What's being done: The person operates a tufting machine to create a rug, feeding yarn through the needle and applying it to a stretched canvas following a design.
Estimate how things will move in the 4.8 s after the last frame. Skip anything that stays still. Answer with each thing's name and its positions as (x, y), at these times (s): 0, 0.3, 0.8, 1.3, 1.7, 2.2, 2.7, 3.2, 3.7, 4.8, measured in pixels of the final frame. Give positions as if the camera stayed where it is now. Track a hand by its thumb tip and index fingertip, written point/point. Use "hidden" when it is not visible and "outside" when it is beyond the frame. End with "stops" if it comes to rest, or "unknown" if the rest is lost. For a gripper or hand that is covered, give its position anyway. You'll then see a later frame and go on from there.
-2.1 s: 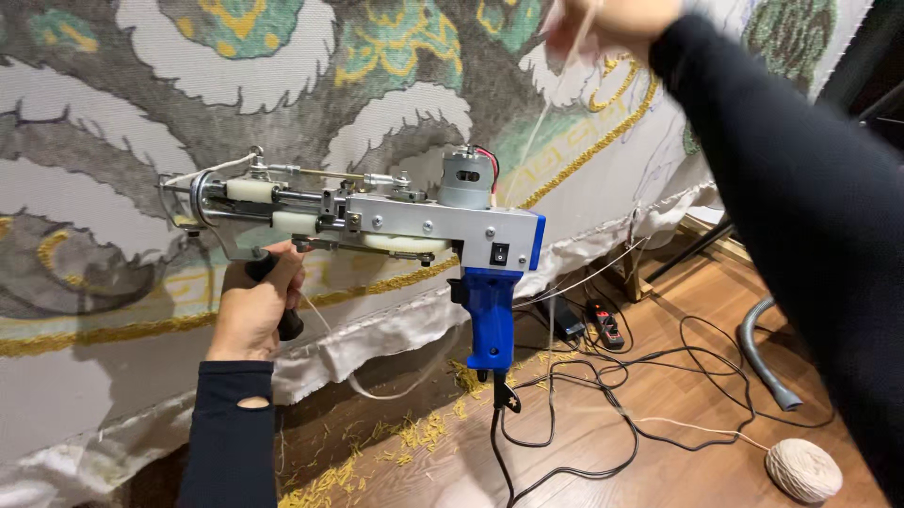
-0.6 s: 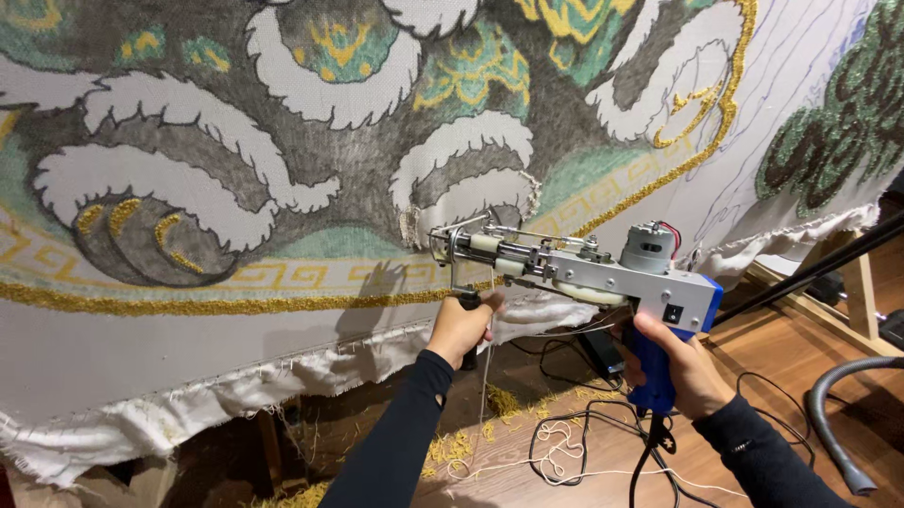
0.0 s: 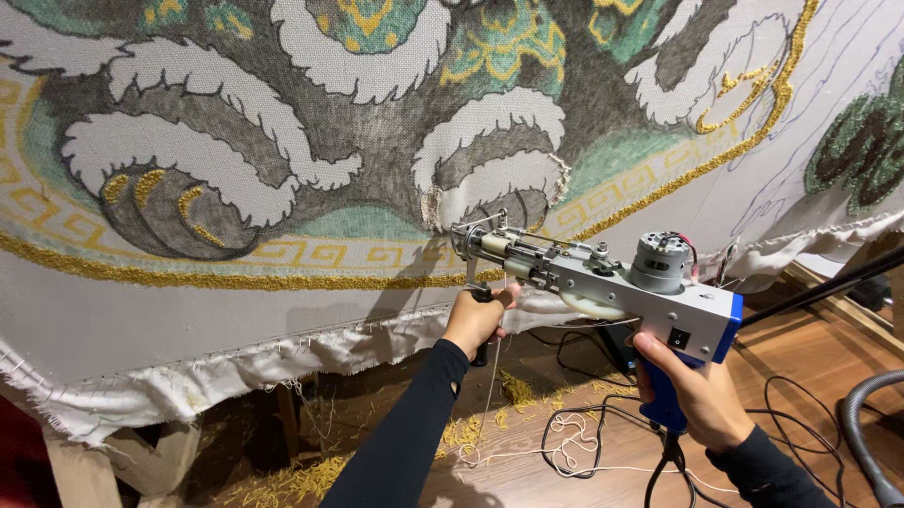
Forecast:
blue and silver tufting gun: (621, 294) (617, 296) (615, 293) (614, 293) (641, 297) (625, 291) (613, 285) (599, 305) (654, 318) (875, 335)
cream yarn strand: (496, 360) (492, 363) (490, 364) (488, 364) (507, 372) (495, 367) (494, 357) (514, 351) (580, 378) (767, 440)
left hand: (516, 286)/(511, 300) (513, 288)/(508, 303) (512, 285)/(507, 300) (514, 285)/(506, 300) (528, 292)/(522, 306) (521, 284)/(509, 305) (514, 276)/(496, 304) (497, 282)/(473, 291) (532, 280)/(498, 288) (680, 288)/(637, 305)
right hand: (645, 343)/(641, 347) (641, 343)/(637, 347) (636, 341)/(634, 347) (640, 343)/(636, 349) (672, 352)/(665, 354) (653, 342)/(648, 348) (626, 341)/(629, 342) (608, 384)/(612, 383) (663, 394)/(666, 407) outside

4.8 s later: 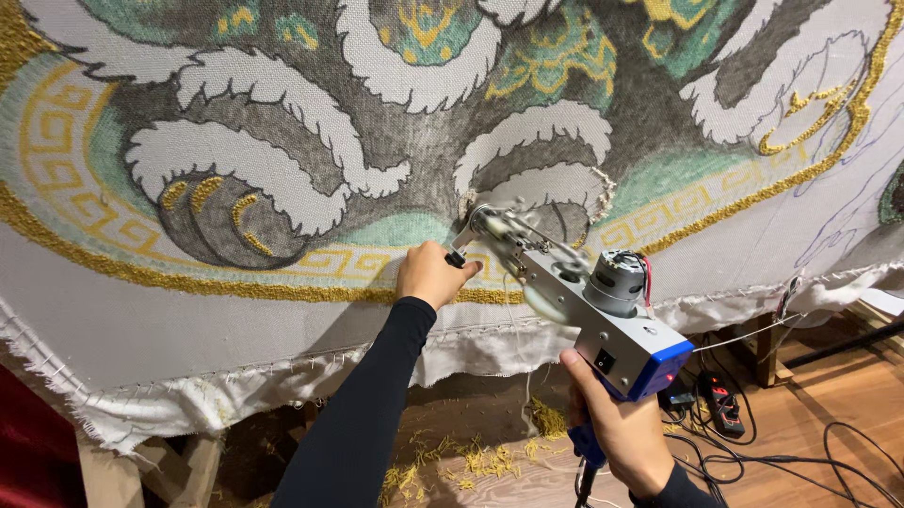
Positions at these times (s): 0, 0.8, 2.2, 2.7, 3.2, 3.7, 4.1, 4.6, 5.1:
blue and silver tufting gun: (576, 301) (738, 320) outside outside outside (878, 367) (813, 340) (765, 320) (667, 314)
cream yarn strand: (528, 381) (657, 431) (901, 486) (726, 440) (719, 450) (695, 438) (653, 407) (626, 385) (583, 368)
left hand: (478, 270)/(451, 282) (586, 278)/(545, 281) outside/(845, 358) (772, 339)/(766, 339) (736, 370)/(737, 369) (706, 358)/(706, 354) (664, 344)/(669, 347) (640, 319)/(626, 332) (565, 313)/(552, 323)
right hand: (570, 363)/(578, 376) (758, 410)/(761, 423) outside outside outside outside/(896, 441) (885, 406)/(835, 410) (811, 376)/(792, 386) (691, 365)/(691, 367)

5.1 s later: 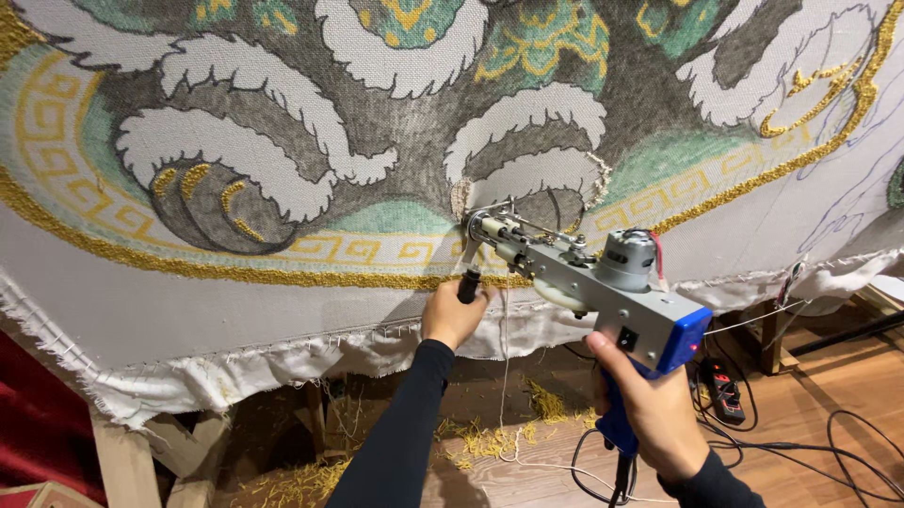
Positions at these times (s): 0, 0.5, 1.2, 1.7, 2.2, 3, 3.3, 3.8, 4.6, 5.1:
blue and silver tufting gun: (590, 288) (498, 294) (470, 270) (469, 262) (470, 254) (618, 254) (642, 256) (646, 243) (614, 135) (520, 123)
cream yarn strand: (506, 353) (457, 338) (460, 331) (459, 321) (579, 315) (565, 317) (565, 321) (563, 321) (536, 251) (440, 277)
left hand: (487, 289)/(476, 301) (396, 263)/(390, 257) (377, 244)/(373, 238) (378, 235)/(370, 229) (378, 224)/(372, 222) (534, 260)/(537, 260) (544, 270)/(555, 272) (539, 271)/(553, 270) (486, 197)/(498, 198) (391, 191)/(409, 196)
right hand: (597, 347)/(602, 350) (484, 357)/(488, 373) (449, 323)/(457, 331) (447, 314)/(452, 330) (448, 307)/(456, 321) (638, 307)/(643, 317) (672, 307)/(669, 315) (701, 282)/(661, 300) (684, 418)/(696, 425) (755, 307)/(731, 313)

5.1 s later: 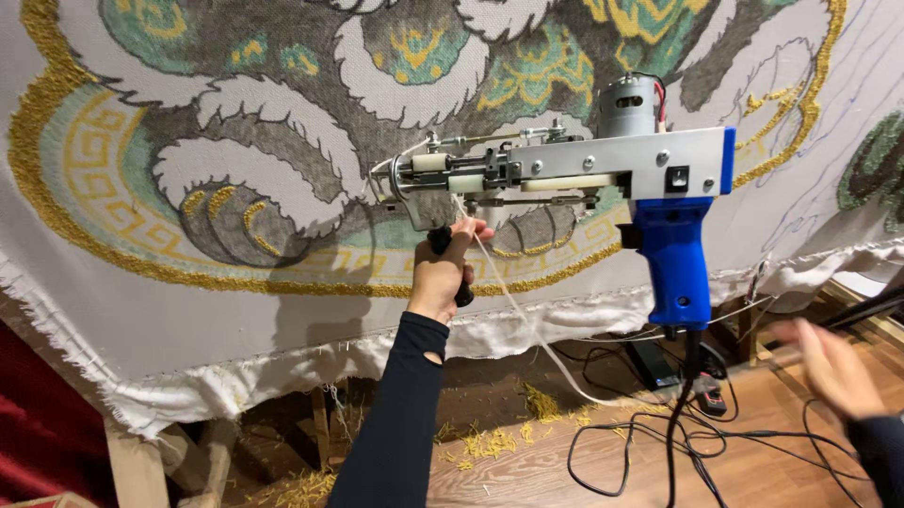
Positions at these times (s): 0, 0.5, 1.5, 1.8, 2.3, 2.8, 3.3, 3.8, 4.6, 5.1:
blue and silver tufting gun: (593, 162) (537, 197) (564, 208) (623, 237) (657, 251) (614, 293) (604, 294) (595, 294) (575, 288) (528, 302)
cream yarn strand: (516, 303) (467, 284) (459, 319) (513, 323) (525, 347) (497, 369) (495, 365) (483, 363) (484, 350) (481, 346)
left hand: (469, 224)/(483, 228) (424, 223)/(436, 224) (461, 234)/(469, 233) (510, 250)/(513, 249) (548, 265)/(539, 289) (526, 298)/(512, 294) (515, 302)/(507, 295) (511, 297)/(498, 293) (496, 287)/(484, 298) (441, 275)/(425, 274)
right hand: (796, 322)/(770, 327) outside (634, 236)/(595, 264) (670, 267)/(638, 295) (698, 284)/(679, 303) (637, 352)/(637, 359) (619, 352)/(622, 359) (607, 349)/(610, 349) (580, 342)/(587, 346) (523, 366)/(529, 353)

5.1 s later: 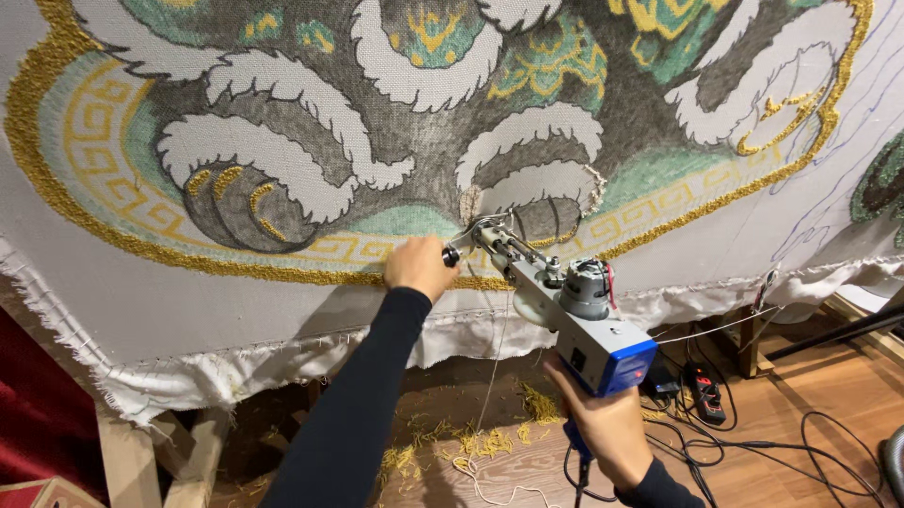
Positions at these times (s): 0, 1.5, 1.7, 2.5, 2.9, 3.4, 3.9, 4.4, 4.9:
blue and silver tufting gun: (555, 303) (530, 301) (533, 300) (543, 283) (553, 281) (563, 290) (567, 294) (575, 288) (578, 282)
cream yarn strand: (499, 350) (500, 369) (501, 368) (505, 354) (507, 348) (511, 368) (512, 365) (514, 360) (539, 372)
left hand: (458, 269)/(439, 268) (434, 238)/(421, 232) (435, 237)/(423, 231) (439, 224)/(427, 217) (447, 226)/(434, 217) (452, 239)/(437, 227) (446, 235)/(436, 225) (450, 234)/(439, 223) (451, 228)/(439, 216)
right hand: (551, 376)/(557, 361) (512, 369)/(513, 368) (514, 366)/(517, 370) (522, 351)/(524, 349) (533, 350)/(537, 349) (544, 367)/(545, 359) (554, 368)/(548, 359) (561, 362)/(560, 362) (564, 353)/(561, 353)

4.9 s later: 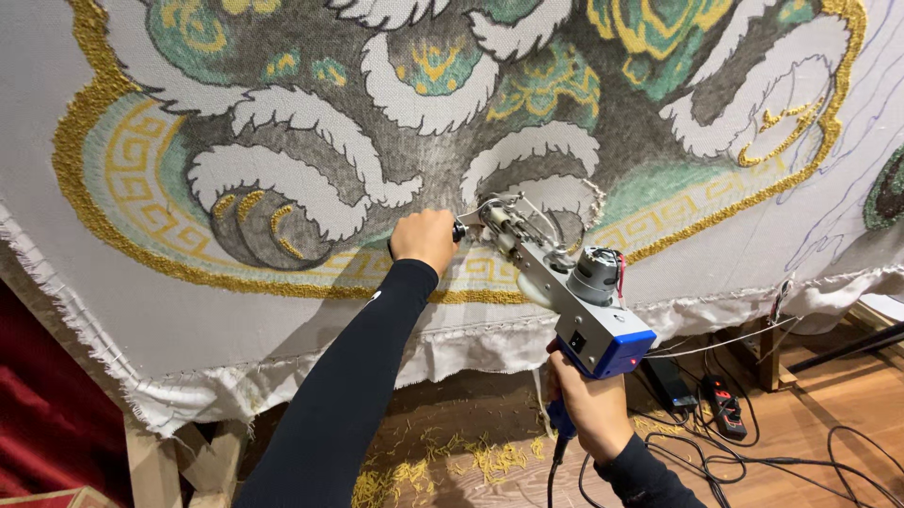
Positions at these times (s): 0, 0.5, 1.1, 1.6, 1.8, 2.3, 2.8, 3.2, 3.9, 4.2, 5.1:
blue and silver tufting gun: (566, 291) (574, 283) (588, 283) (677, 279) (702, 289) (677, 293) (653, 296) (643, 290) (635, 286) (632, 283) (575, 292)
cream yarn strand: (535, 374) (520, 348) (531, 364) (554, 358) (573, 354) (567, 356) (544, 362) (540, 357) (535, 352) (535, 349) (524, 346)
left hand: (453, 244)/(441, 234) (457, 244)/(446, 235) (483, 254)/(468, 256) (573, 272)/(581, 277) (587, 284)/(592, 287) (577, 292)/(584, 295) (557, 303)/(564, 308) (551, 302)/(554, 308) (549, 296)/(541, 307) (546, 293)/(540, 305) (469, 286)/(461, 293)
right hand: (553, 355)/(551, 355) (564, 348)/(561, 345) (588, 346)/(585, 348) (708, 352)/(705, 362) (736, 364)/(727, 372) (711, 354)/(699, 365) (682, 357)/(681, 366) (669, 349)/(661, 354) (657, 346)/(657, 355) (652, 343)/(652, 350) (583, 350)/(585, 353)

